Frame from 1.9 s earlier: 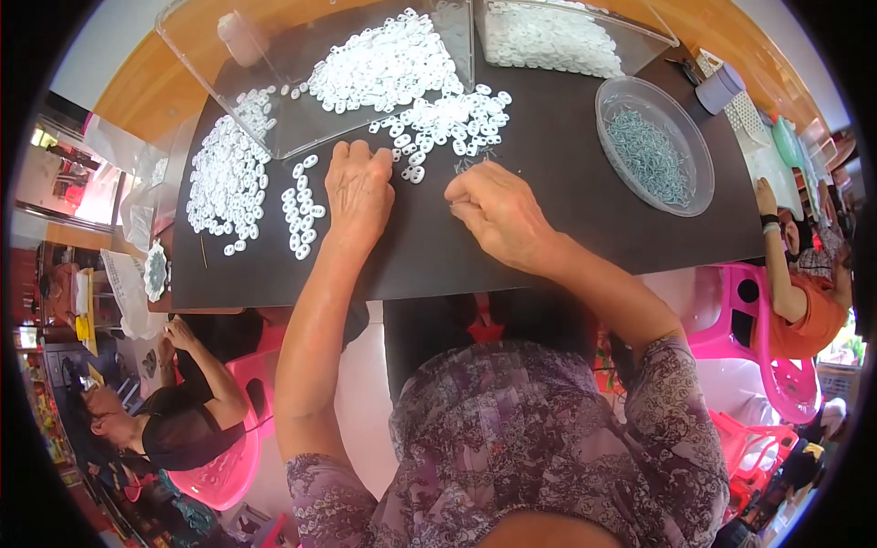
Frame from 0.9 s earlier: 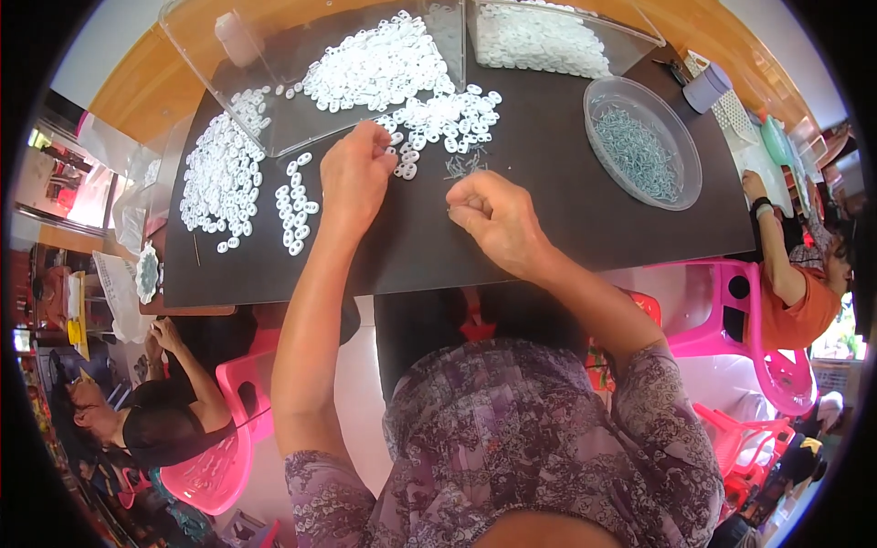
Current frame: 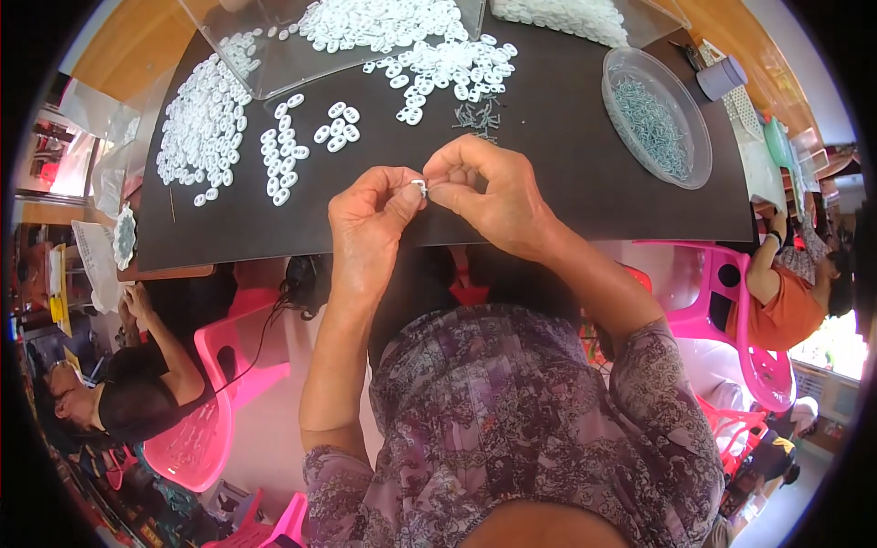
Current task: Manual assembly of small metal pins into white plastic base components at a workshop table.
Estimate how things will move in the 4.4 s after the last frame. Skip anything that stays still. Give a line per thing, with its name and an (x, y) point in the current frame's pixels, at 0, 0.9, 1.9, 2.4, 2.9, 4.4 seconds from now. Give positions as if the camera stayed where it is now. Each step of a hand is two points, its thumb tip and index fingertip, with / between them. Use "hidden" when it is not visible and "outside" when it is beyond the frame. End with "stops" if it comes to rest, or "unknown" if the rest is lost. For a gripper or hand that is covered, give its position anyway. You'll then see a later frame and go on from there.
white oval plastic base: (418, 188) (402, 197) (394, 194) (388, 183) (388, 185) (390, 192)
small metal pin: (426, 190) hidden hidden (400, 181) (399, 182) (402, 187)
white oval plastic base: (414, 118) (414, 118) (414, 118) (419, 121) (423, 124) (423, 177)
left hand: (421, 184)/(425, 185) (403, 195)/(408, 194) (394, 196)/(397, 192) (386, 184)/(389, 177) (384, 183)/(387, 178) (388, 195)/(389, 185)
right hand: (439, 189)/(437, 175) (418, 190)/(420, 181) (408, 189)/(411, 186) (423, 118)/(421, 108) (435, 127)/(427, 119) (431, 174)/(422, 167)

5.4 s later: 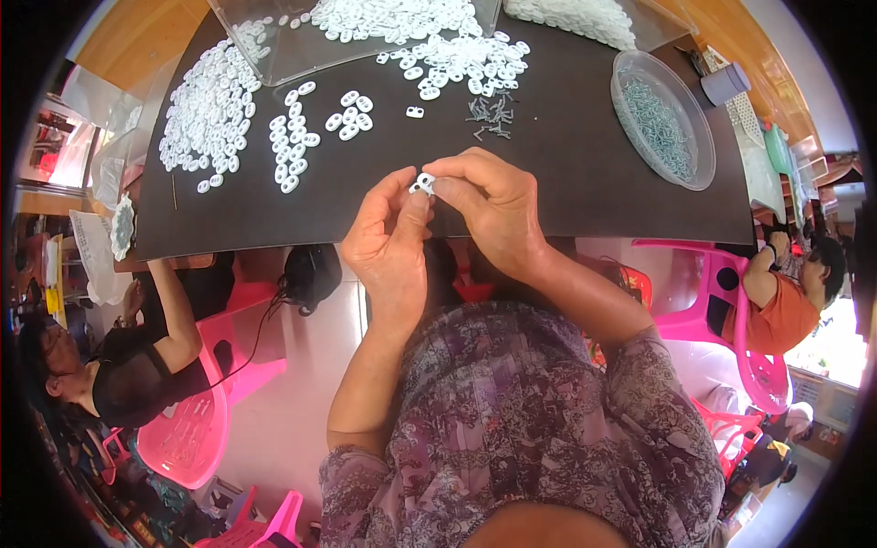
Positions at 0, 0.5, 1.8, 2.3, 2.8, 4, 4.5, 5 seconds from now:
white oval plastic base: (417, 189) (423, 192) (426, 205) (425, 207) (426, 212) (494, 130) hidden hidden
white oval plastic base: (426, 181) (426, 186) (427, 196) (425, 200) (427, 207) (495, 126) hidden hidden
left hand: (421, 193)/(415, 175) (419, 190)/(419, 176) (420, 206)/(415, 182) (407, 208)/(407, 189) (408, 213)/(411, 202) (408, 150)/(406, 135) (408, 120)/(409, 118) (413, 121)/(419, 109)
right hand: (440, 181)/(436, 170) (441, 199)/(432, 180) (431, 215)/(437, 182) (428, 217)/(432, 188) (427, 218)/(433, 191) (499, 139)/(498, 123) outside (543, 62)/(536, 49)

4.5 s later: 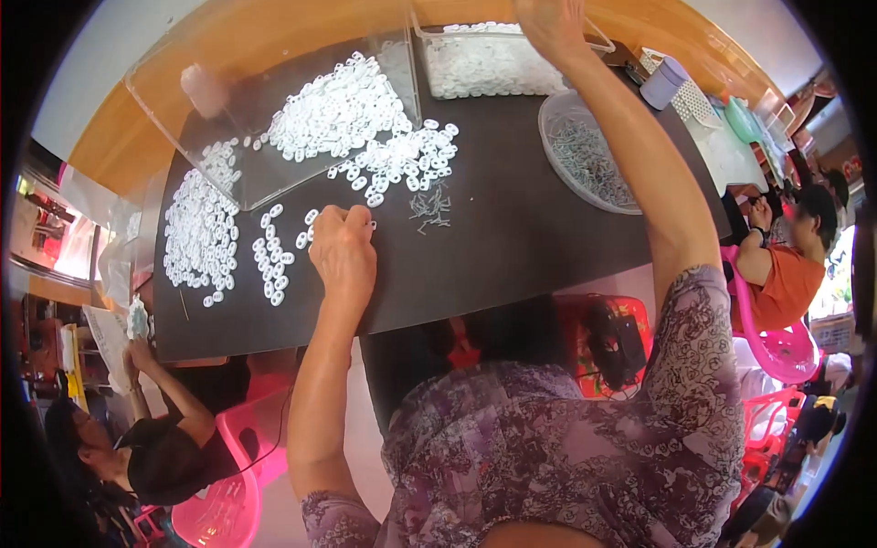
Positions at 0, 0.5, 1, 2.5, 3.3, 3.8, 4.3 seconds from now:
white oval plastic base: (373, 225) (374, 220) (372, 259) (355, 283) (360, 295) stops
left hand: (364, 223)/(364, 221) (368, 223)/(370, 212) (375, 259)/(374, 248) (358, 277)/(362, 268) (368, 289)/(370, 280) (368, 297)/(371, 289) (365, 294)/(366, 281)
right hand: outside (464, 142)/(453, 132) (432, 237)/(435, 234) (383, 276)/(379, 270) (384, 290)/(387, 276) (383, 292)/(386, 281) (380, 289)/(379, 279)

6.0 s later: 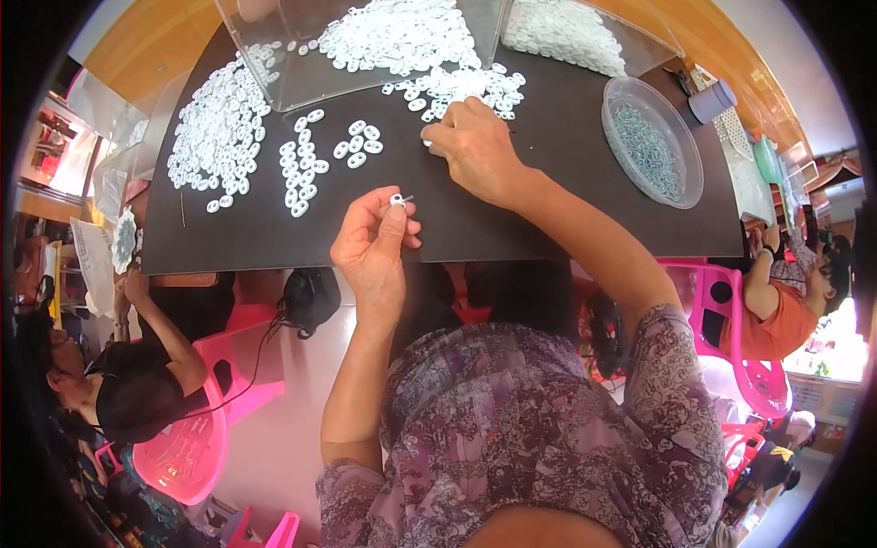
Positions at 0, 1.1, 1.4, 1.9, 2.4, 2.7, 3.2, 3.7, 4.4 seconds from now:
white oval plastic base: (397, 201) (404, 209) (406, 215) (404, 218) (401, 221) (402, 222) (410, 221) (420, 219) (421, 222)
small metal pin: (408, 197) (414, 207) (417, 213) (414, 214) (410, 218) hidden hidden hidden hidden
white oval plastic base: (428, 140) (426, 203) (428, 201) (422, 205) (418, 207) (416, 210) (417, 214) (426, 215) (424, 217)
left hand: (397, 203)/(395, 190) (403, 213)/(403, 199) (407, 215)/(405, 204) (404, 216)/(402, 210) (402, 220)/(399, 214) (404, 222)/(403, 215) (410, 222)/(408, 211) stops
right hand: (445, 143)/(434, 140) (427, 205)/(417, 198) (434, 199)/(428, 193) (428, 200)/(418, 193) (429, 204)/(421, 196) (428, 208)/(419, 199) (435, 212)/(424, 201) (436, 224)/(429, 206) (432, 228)/(429, 204)

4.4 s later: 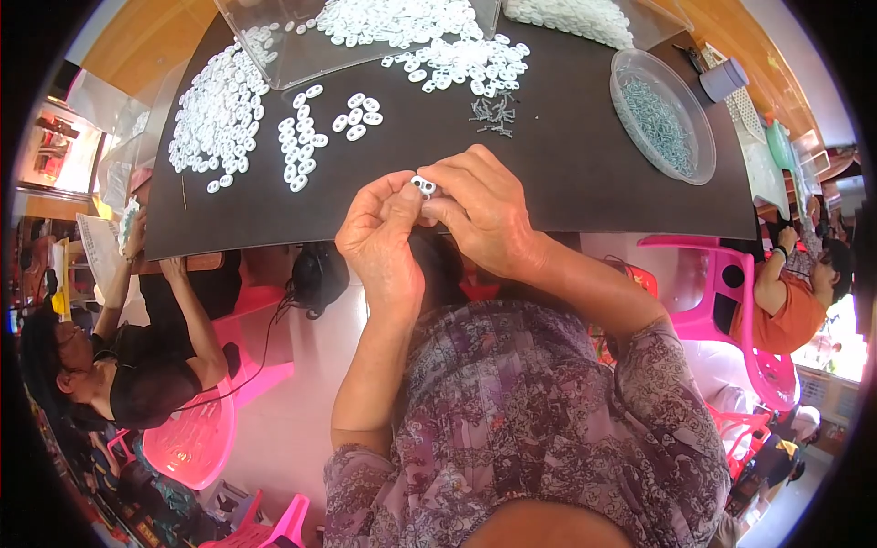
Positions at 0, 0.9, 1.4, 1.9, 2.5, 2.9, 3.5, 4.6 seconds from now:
white oval plastic base: (422, 192) (422, 201) (426, 204) (427, 211) (425, 210) (499, 126) outside hidden
white oval plastic base: (423, 185) (422, 194) (426, 198) (427, 204) (425, 206) (497, 123) outside hidden
left hand: (409, 186)/(409, 176) (406, 200)/(406, 189) (407, 204)/(410, 199) (402, 210)/(410, 203) (406, 210)/(413, 211) (401, 139)/(403, 117) (388, 78)/(397, 69) (406, 114)/(419, 92)
right hand: (434, 198)/(429, 173) (427, 214)/(427, 183) (432, 214)/(429, 185) (423, 219)/(430, 193) (425, 213)/(430, 193) (504, 133)/(505, 115) outside outside

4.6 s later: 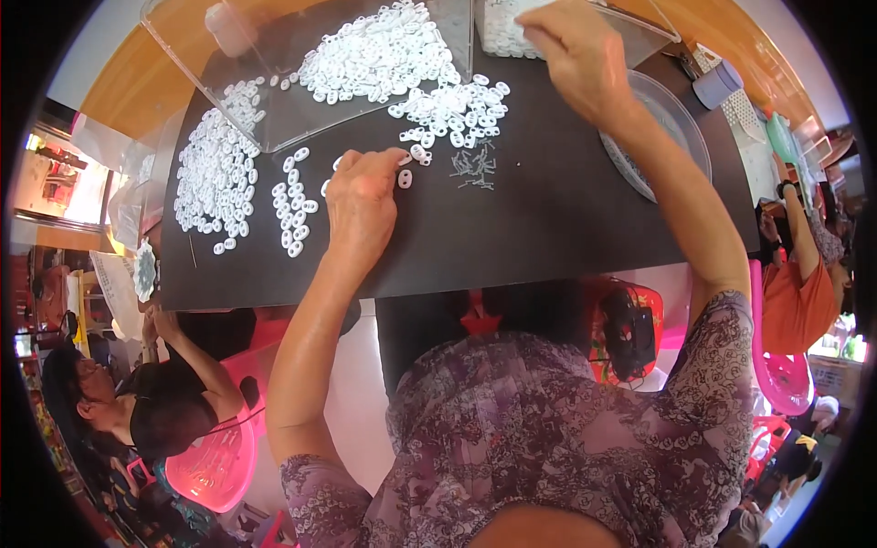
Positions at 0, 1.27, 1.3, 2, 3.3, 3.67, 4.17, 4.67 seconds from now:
white oval plastic base: (404, 159) (427, 228) (429, 231) (426, 251) hidden (432, 220) (447, 194) hidden
white oval plastic base: (404, 178) (431, 189) stops
small metal pin: hidden hidden hidden hidden hidden (473, 192) (463, 211) (492, 185)
left hand: (390, 173)/(399, 151) (426, 236)/(423, 221) (427, 240)/(425, 223) (430, 254)/(428, 240) unknown
right hand: (534, 29)/(530, 17) (444, 229)/(441, 226) (445, 231)/(441, 228) (485, 228)/(479, 215) (498, 180)/(500, 179) (484, 198)/(486, 186) (472, 214)/(471, 198) (503, 185)/(500, 179)

